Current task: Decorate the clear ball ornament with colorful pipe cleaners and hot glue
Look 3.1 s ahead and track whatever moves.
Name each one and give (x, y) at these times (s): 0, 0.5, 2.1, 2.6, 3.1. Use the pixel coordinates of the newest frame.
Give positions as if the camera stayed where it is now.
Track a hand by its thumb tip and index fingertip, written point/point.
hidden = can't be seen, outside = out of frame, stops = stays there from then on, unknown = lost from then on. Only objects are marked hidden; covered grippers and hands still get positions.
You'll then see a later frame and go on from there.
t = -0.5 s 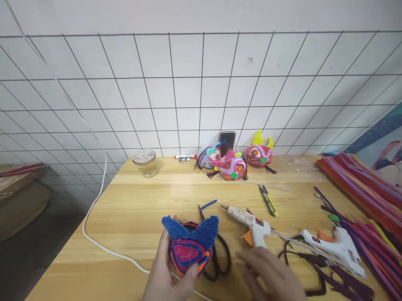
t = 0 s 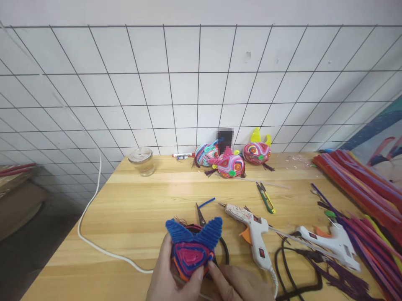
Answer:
pipe-cleaner ball ornament with blue ears: (193, 252) (180, 243) (169, 235) (172, 239) (173, 238)
yellow and black thread snips: (265, 197) (265, 197) (216, 252) (207, 253) (199, 255)
left hand: (197, 259)/(181, 231) (190, 247)/(171, 223) (172, 236)/(158, 216) (179, 243)/(163, 216) (181, 245)/(162, 218)

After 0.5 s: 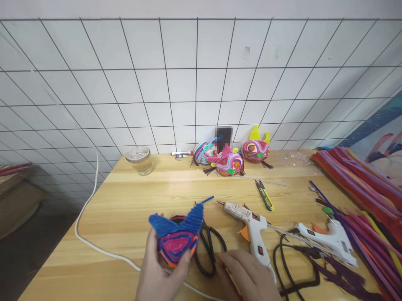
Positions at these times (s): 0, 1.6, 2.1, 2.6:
pipe-cleaner ball ornament with blue ears: (178, 242) (167, 234) (170, 239) (171, 238)
yellow and black thread snips: (264, 196) (214, 251) (205, 253) (197, 254)
left hand: (188, 246)/(169, 222) (169, 236)/(156, 215) (177, 242)/(161, 215) (179, 245)/(160, 217)
right hand: (223, 264)/(215, 259) (222, 261)/(218, 243) unknown

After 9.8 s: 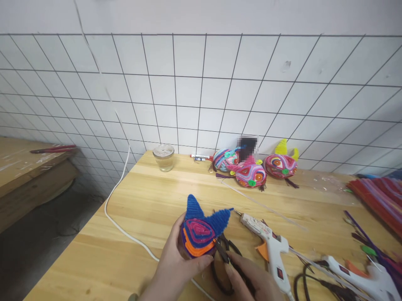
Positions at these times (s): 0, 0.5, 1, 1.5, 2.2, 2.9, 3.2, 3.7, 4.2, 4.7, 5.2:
pipe-cleaner ball ornament with blue ears: (200, 232) (200, 233) (189, 223) (179, 217) (187, 221) (186, 222) (187, 222) (188, 222) (187, 222) (187, 222) (193, 232)
yellow and black thread snips: hidden hidden (233, 248) (300, 225) (295, 222) (291, 224) (304, 236) stops
left hand: (212, 255)/(191, 215) (212, 255)/(191, 214) (200, 234)/(182, 209) (185, 220)/(175, 206) (194, 226)/(182, 210) (191, 225)/(183, 210) (191, 225)/(183, 210) (192, 227)/(183, 211) (190, 225)/(184, 211) (190, 224)/(183, 210) (183, 224)/(195, 219)

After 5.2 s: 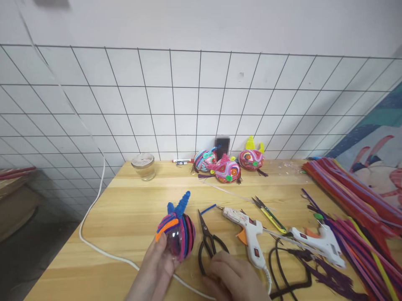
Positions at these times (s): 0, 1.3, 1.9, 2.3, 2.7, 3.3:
pipe-cleaner ball ornament with blue ears: (177, 235) (209, 243) (216, 242) (213, 242) (210, 247) (196, 247)
left hand: (165, 229)/(177, 222) (196, 270)/(203, 270) (174, 236)/(169, 243) (175, 235)/(168, 246) (178, 237)/(182, 256) (193, 261)/(193, 231)
right hand: (209, 275)/(207, 278) (220, 243)/(209, 241) (231, 253)/(217, 224) (228, 255)/(215, 225) (226, 266)/(211, 227) (213, 271)/(207, 235)

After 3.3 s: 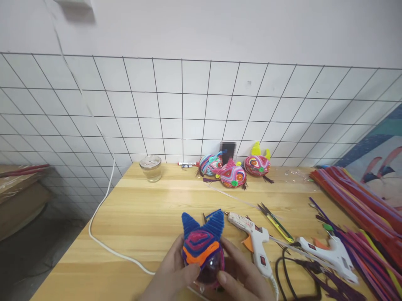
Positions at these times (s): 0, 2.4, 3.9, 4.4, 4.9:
pipe-cleaner ball ornament with blue ears: (203, 249) (163, 221) (173, 223) (174, 226) (177, 231)
yellow pipe cleaner: (379, 256) hidden hidden hidden (332, 212)
left hand: (201, 263)/(200, 233) (168, 224)/(162, 211) (177, 226)/(172, 217) (184, 235)/(171, 217) (183, 243)/(166, 215)

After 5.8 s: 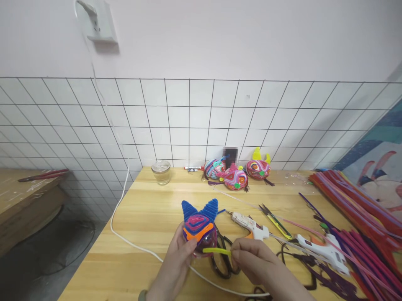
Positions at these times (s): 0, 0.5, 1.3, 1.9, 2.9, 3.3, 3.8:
pipe-cleaner ball ornament with blue ears: (200, 232) (201, 234) (200, 232) (201, 233) (200, 232) (199, 232) (193, 226)
yellow pipe cleaner: (218, 251) (214, 245) (211, 240) (211, 240) (210, 239) (211, 240) (214, 242)
left hand: (196, 237)/(199, 222) (200, 244)/(199, 223) (207, 246)/(198, 222) (205, 246)/(199, 222) (202, 244)/(199, 221) (200, 242)/(198, 221) (200, 238)/(194, 220)
right hand: (227, 251)/(236, 269) (221, 241)/(225, 258) (218, 235)/(217, 247) (219, 236)/(217, 246) (218, 234)/(216, 244) (219, 237)/(218, 249) (225, 245)/(226, 257)

